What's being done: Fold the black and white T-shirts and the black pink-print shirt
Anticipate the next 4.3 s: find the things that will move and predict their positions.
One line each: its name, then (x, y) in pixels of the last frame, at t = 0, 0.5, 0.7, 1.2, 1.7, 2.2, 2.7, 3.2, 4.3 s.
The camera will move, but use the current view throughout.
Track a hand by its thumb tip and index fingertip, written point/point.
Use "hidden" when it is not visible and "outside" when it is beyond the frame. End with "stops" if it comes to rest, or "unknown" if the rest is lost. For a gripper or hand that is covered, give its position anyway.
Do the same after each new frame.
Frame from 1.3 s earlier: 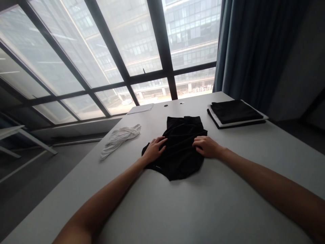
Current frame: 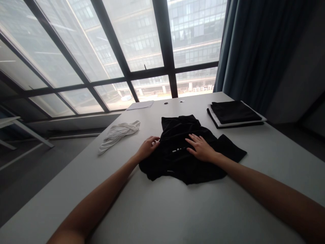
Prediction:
black T-shirt with white lettering: (182, 150) (181, 151) (181, 151) (181, 149) (181, 150) (180, 151) (180, 152) (179, 151) (182, 159)
left hand: (160, 142)/(161, 139) (162, 148)/(168, 139) (159, 147)/(165, 141) (143, 139)/(149, 130) (171, 163)/(180, 156) (169, 153)/(173, 152) (138, 142)/(146, 138) (167, 154)/(173, 145) (166, 124)/(165, 123)
right hand: (188, 148)/(186, 139) (188, 149)/(186, 141) (188, 149)/(186, 141) (189, 148)/(187, 140) (188, 152)/(180, 142) (186, 157)/(178, 143) (187, 155)/(179, 144) (187, 152)/(179, 147) (188, 117)/(190, 122)

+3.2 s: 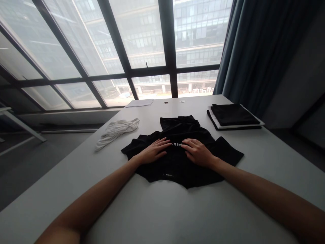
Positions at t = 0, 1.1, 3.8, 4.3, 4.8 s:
black T-shirt with white lettering: (179, 151) (181, 159) (176, 162) (172, 162) (172, 165)
left hand: (167, 153)/(174, 144) (166, 123)/(165, 122) (155, 121)/(154, 119) (139, 144)/(140, 143) (122, 162)/(123, 157)
right hand: (187, 152)/(179, 146) (189, 118)/(190, 123) (191, 111)/(192, 111) (195, 149)/(190, 142) (203, 169)/(195, 159)

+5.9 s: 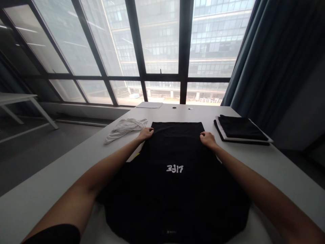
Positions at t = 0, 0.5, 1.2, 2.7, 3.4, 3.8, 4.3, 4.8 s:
black T-shirt with white lettering: (176, 173) (176, 173) (181, 163) (178, 159) (179, 162) stops
right hand: (200, 136)/(199, 136) (201, 122)/(201, 124) (200, 120)/(201, 119) (197, 139)/(197, 135) (186, 130)/(187, 126) (191, 128)/(191, 125) (188, 128)/(189, 125) (199, 126)/(202, 124)

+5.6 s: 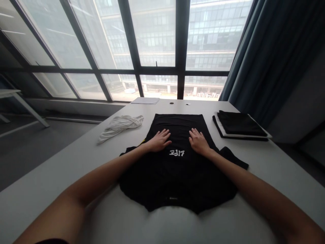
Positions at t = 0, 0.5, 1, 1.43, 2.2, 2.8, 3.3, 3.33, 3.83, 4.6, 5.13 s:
black T-shirt with white lettering: (177, 157) (177, 160) (177, 161) (177, 161) (177, 160) (177, 173) (177, 170) (178, 171) (179, 171) (179, 173) (178, 169)
left hand: (171, 142)/(170, 134) (170, 184)/(181, 171) (170, 204)/(186, 185) (172, 202)/(179, 189) (159, 204)/(160, 206) (154, 236)/(159, 229) (175, 125)/(179, 129) (175, 124)/(179, 128) (172, 118)/(174, 116) (181, 124)/(182, 121) (180, 139)/(183, 133)
right hand: (190, 138)/(189, 132) (204, 153)/(202, 145) (203, 157)/(198, 148) (192, 197)/(180, 174) (204, 221)/(201, 209) outside/(206, 243) (185, 131)/(181, 135) (186, 129)/(182, 133) (194, 115)/(188, 116) (189, 123)/(189, 120) (181, 133)/(180, 127)

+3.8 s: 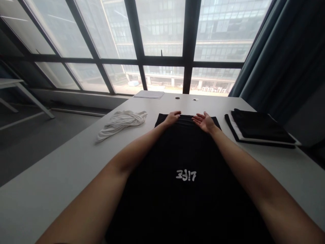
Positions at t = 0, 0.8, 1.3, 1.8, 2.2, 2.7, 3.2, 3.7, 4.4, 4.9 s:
black T-shirt with white lettering: (186, 178) (186, 179) (185, 178) (187, 188) stops
left hand: (179, 117)/(181, 114) (189, 124)/(190, 120) (189, 142)/(191, 135) (196, 190)/(201, 166) (196, 208)/(206, 179) (199, 227)/(216, 201) (197, 205)/(209, 189) (198, 198)/(203, 190) (194, 189)/(199, 184) (196, 197)/(202, 192)
right hand: (204, 113)/(197, 115) (198, 123)/(198, 119) (189, 135)/(188, 127) (198, 160)/(194, 147) (203, 182)/(197, 164) (208, 184)/(196, 166) (210, 180)/(198, 163) (210, 178)/(199, 164) (205, 178)/(200, 166) (204, 179)/(200, 167)

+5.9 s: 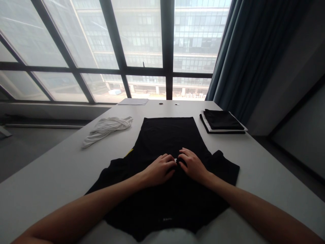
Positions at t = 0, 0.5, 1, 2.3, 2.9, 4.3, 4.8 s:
left hand: (174, 171)/(179, 167) (173, 168)/(177, 165) (174, 168)/(177, 165) (168, 198)/(179, 183) (169, 200)/(172, 193) (176, 180)/(178, 162) (177, 184)/(180, 162)
right hand: (181, 162)/(176, 158) (178, 165)/(174, 162) (178, 166)/(175, 164) (179, 165)/(174, 163) (178, 166)/(174, 162) (180, 164)/(176, 153) (190, 158)/(185, 149)

